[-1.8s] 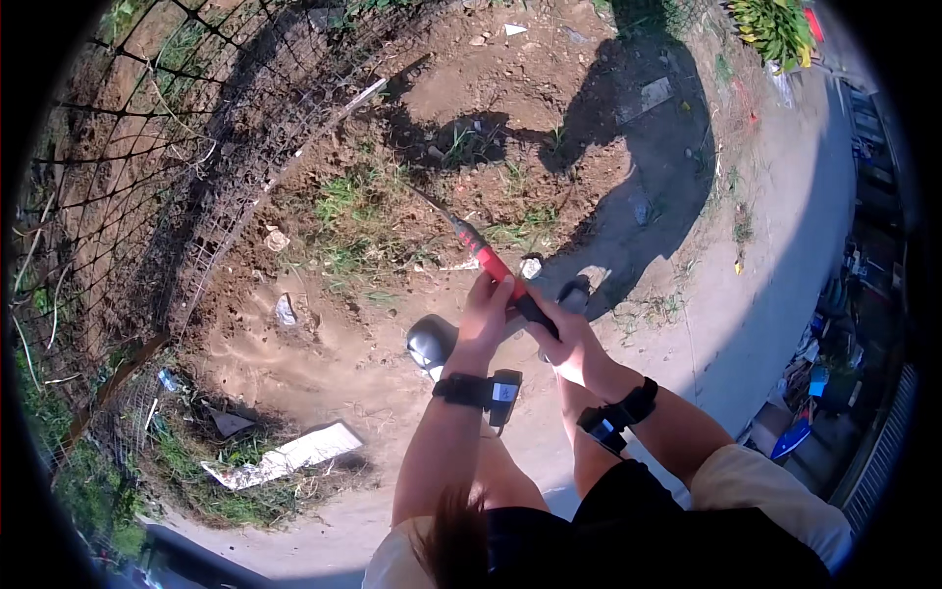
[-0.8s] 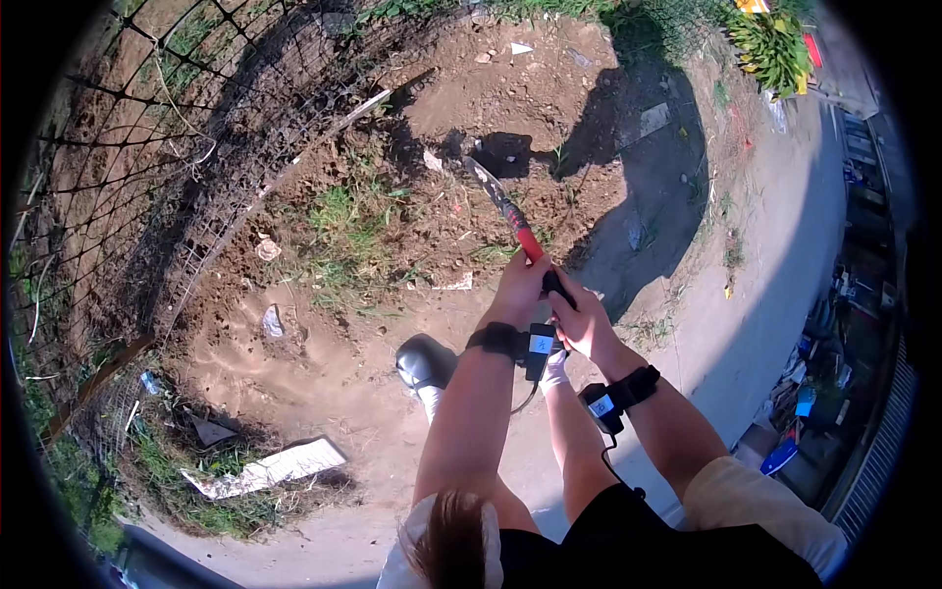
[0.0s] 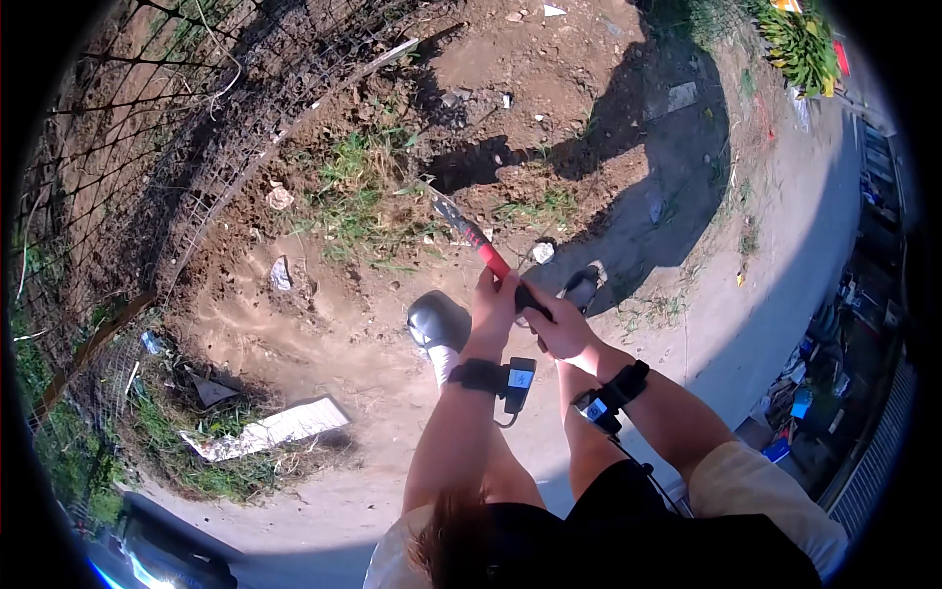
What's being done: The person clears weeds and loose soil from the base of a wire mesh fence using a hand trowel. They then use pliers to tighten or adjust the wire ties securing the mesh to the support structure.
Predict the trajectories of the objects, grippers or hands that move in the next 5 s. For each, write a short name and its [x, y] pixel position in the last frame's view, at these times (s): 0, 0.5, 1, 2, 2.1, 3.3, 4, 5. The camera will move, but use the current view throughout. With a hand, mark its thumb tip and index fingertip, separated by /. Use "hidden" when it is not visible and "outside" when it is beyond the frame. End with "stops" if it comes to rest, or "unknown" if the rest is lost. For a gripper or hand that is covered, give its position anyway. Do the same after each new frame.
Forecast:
small shovel with red handle: [474, 237] [439, 178] [589, 204] [490, 280] [503, 275] [504, 280] [534, 267] [376, 211]
left hand: [510, 266]/[505, 266] [467, 215]/[472, 217] [597, 267]/[592, 246] [515, 328]/[509, 309] [529, 328]/[522, 308] [530, 339]/[512, 313] [555, 321]/[532, 296] [423, 338]/[413, 328]
right hand: [525, 306]/[519, 271] [483, 262]/[486, 218] [597, 296]/[609, 260] [523, 358]/[523, 320] [538, 357]/[540, 320] [535, 361]/[534, 331] [560, 342]/[555, 318] [446, 251]/[458, 240]

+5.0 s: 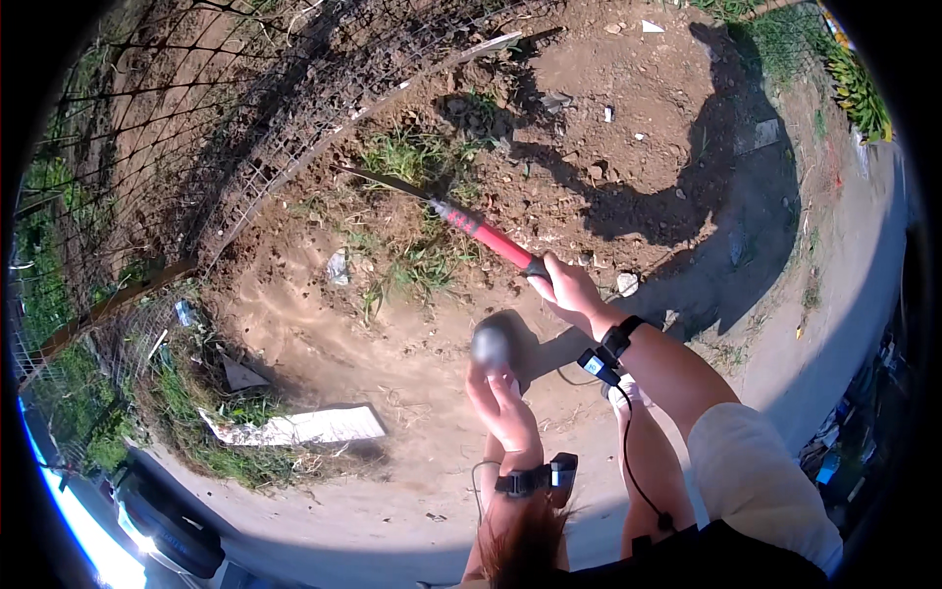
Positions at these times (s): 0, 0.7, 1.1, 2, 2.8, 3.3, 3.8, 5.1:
small shovel with red handle: [453, 216] [438, 238] [452, 233] [461, 220] [436, 254] [444, 246] [437, 238] [465, 259]
left hand: [492, 366]/[479, 352] [504, 292]/[514, 304] [481, 308]/[487, 313] [512, 296]/[520, 303] [500, 315]/[511, 315] [503, 316]/[510, 316] [323, 331]/[318, 287] [406, 319]/[409, 312]
right hand: [527, 272]/[540, 261] [514, 275]/[519, 256] [522, 284]/[532, 274] [529, 275]/[540, 265] [513, 293]/[521, 285] [508, 270]/[522, 269] [493, 261]/[512, 265] [530, 278]/[546, 271]

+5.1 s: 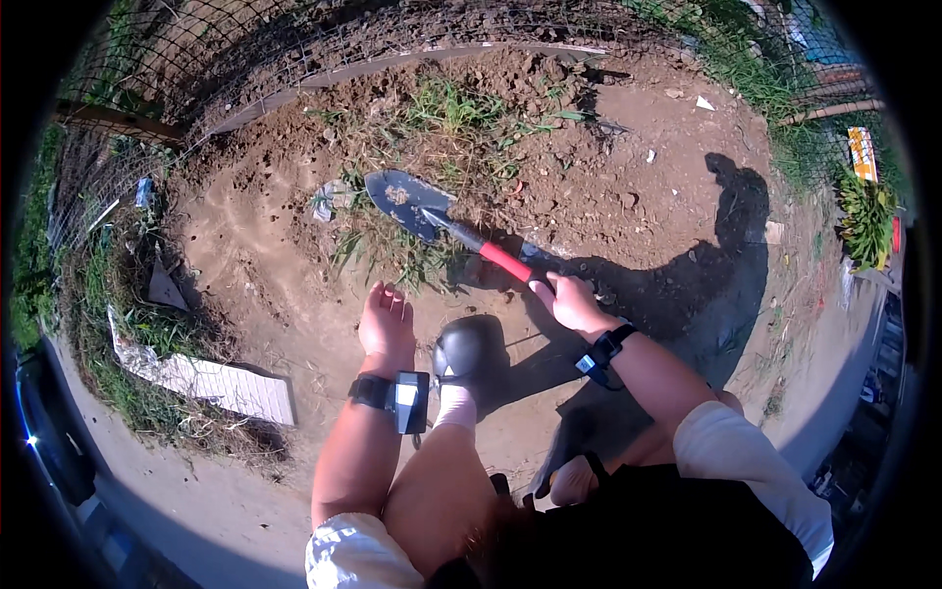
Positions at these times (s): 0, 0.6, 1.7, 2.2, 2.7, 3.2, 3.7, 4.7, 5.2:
small shovel with red handle: [471, 239] [608, 178] [611, 234] [606, 231] [623, 225] [626, 224] [617, 222] [624, 224] [625, 219]
large clump of grassy weeds: [442, 135] [442, 135] [495, 171] [413, 124] [466, 143] [522, 179] [443, 128] [464, 133] [484, 208]
left hand: [377, 282]/[383, 276] [439, 234]/[403, 216] [474, 200]/[478, 168] [412, 149]/[375, 113] [432, 142]/[415, 90] [499, 177]/[511, 167] [422, 152]/[408, 129] [467, 155]/[470, 127] [466, 254]/[486, 220]
right hand: [536, 282]/[552, 283] [659, 270]/[663, 267] [663, 345]/[674, 319] [656, 340]/[666, 317] [668, 335]/[677, 314] [668, 333]/[677, 312] [664, 333]/[675, 311] [666, 334]/[677, 312] [670, 329]/[680, 305]

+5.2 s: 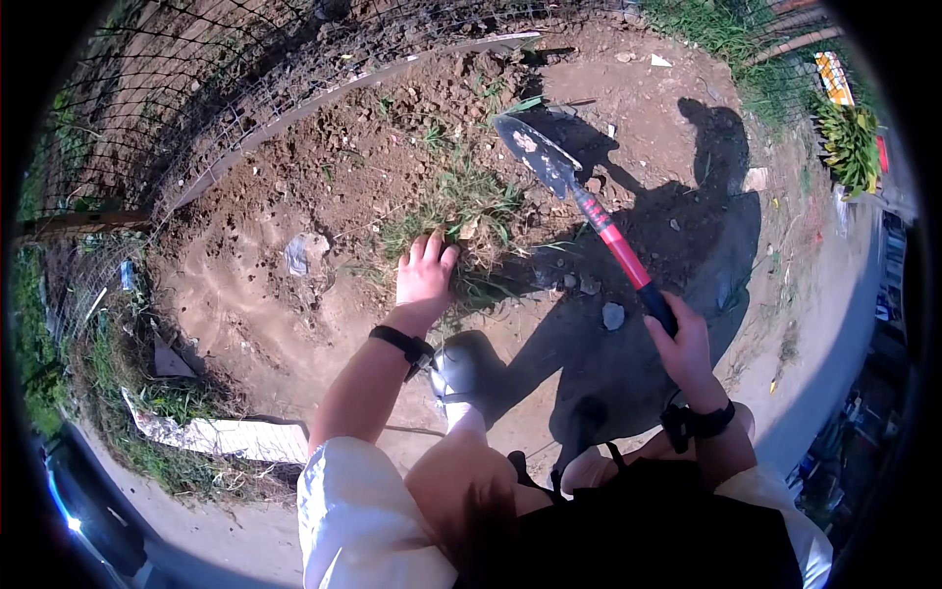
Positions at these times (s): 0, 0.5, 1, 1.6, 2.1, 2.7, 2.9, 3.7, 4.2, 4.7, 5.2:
small shovel with red handle: [592, 211] [583, 204] [421, 189] [247, 238] [284, 235] [207, 309] [276, 307] [525, 159] [491, 205] [527, 191] [575, 202]
large clump of grassy weeds: [449, 224] [402, 180] [234, 251] [239, 282] [239, 282] [140, 334] [145, 320] stops
small tuft of green weeds: hidden hidden hidden hidden hidden hidden hidden [425, 137] [425, 137] [425, 137] [371, 99]
left hand: [439, 275]/[452, 238] [390, 216]/[389, 181] [250, 294]/[195, 294] [383, 392]/[380, 386] [393, 364]/[388, 356] [400, 373]/[389, 361] [403, 374]/[393, 363] [425, 326]/[417, 303] [421, 322]/[413, 299] [392, 265]/[386, 252] [356, 112]/[354, 112]
right hand: [656, 316]/[663, 288] [653, 313]/[660, 286] [539, 291]/[531, 271] [333, 266]/[345, 256] [358, 258]/[370, 244] [260, 306]/[270, 287] [357, 309]/[360, 288] [599, 249]/[605, 222] [579, 284]/[588, 251] [592, 294]/[596, 267] [630, 309]/[636, 287]

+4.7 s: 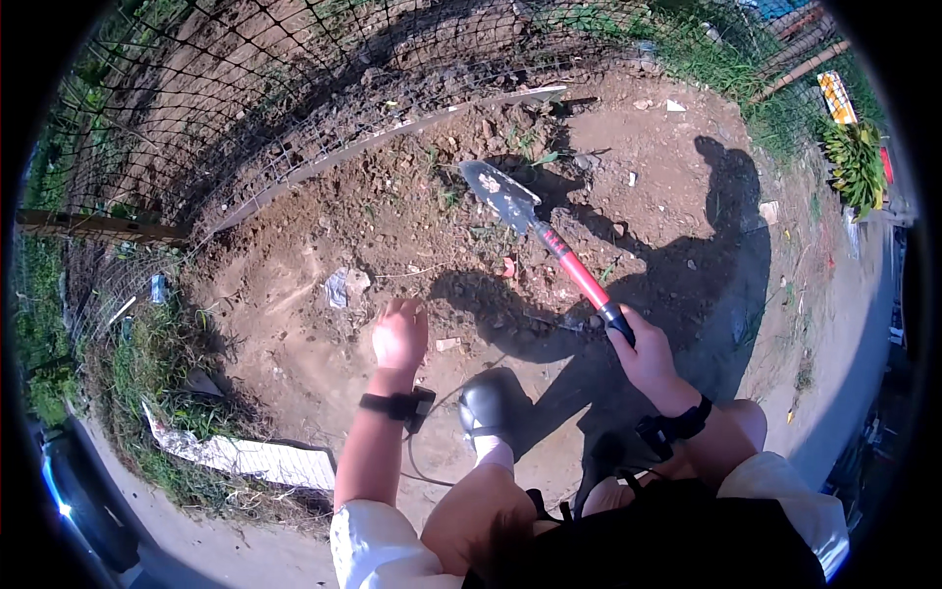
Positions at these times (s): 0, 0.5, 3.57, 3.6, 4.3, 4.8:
small shovel with red handle: [549, 239] [592, 248] [583, 192] [582, 192] [587, 211] [569, 207]
small tuft of green weeds: [445, 191] [409, 152] [401, 235] [404, 234] [420, 246] [393, 261]
left hand: [423, 307]/[417, 295] [390, 161]/[388, 161] [417, 249]/[420, 237] [420, 249]/[424, 236] [430, 257]/[436, 244] [407, 263]/[418, 266]
right hand: [610, 332]/[612, 307] [645, 345]/[650, 324] [603, 262]/[609, 263] [606, 261]/[610, 262] [637, 295]/[646, 273] [616, 287]/[626, 266]

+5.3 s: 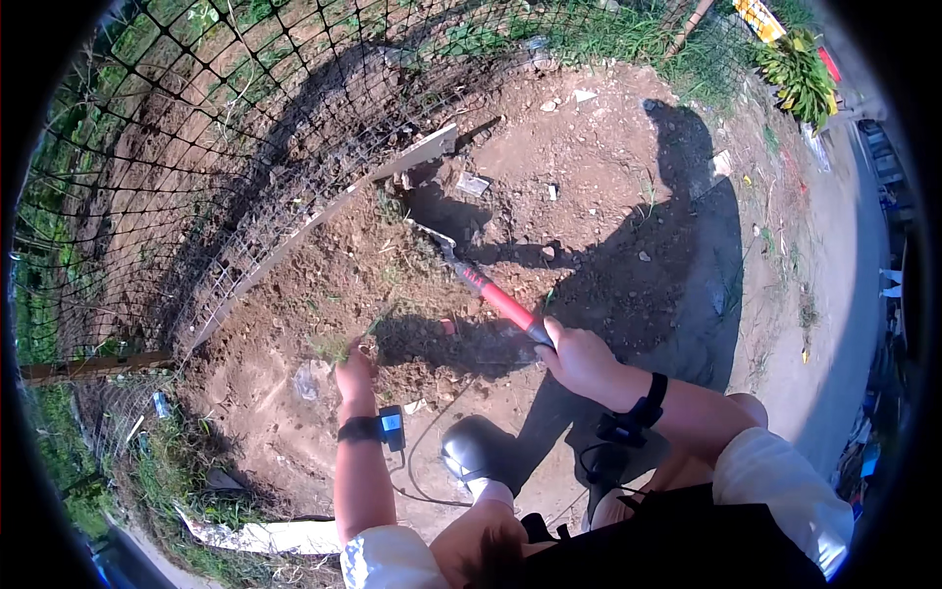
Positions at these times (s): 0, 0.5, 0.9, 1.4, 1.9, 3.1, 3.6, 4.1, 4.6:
small shovel with red handle: [469, 275] [496, 228] [477, 304] [515, 256] [513, 268] [517, 267] [560, 259] [546, 278] [536, 280]
small tuft of green weeds: [337, 350] [337, 353] [353, 345] [390, 342] [445, 325] [309, 341] [301, 349] stops
left hand: [355, 342]/[360, 332] [360, 348]/[358, 333] [355, 338]/[355, 331] [365, 348]/[360, 329] [403, 332]/[400, 289] [367, 372]/[365, 364] [391, 270]/[392, 268] [362, 306]/[351, 300] [281, 360]/[244, 339]
right hand: [544, 346]/[549, 316] [551, 293]/[556, 275] [565, 355]/[566, 324] [593, 339]/[595, 311] [598, 345]/[597, 316] [582, 341]/[581, 334] [621, 346]/[618, 329] [612, 360]/[610, 344] [607, 362]/[603, 341]

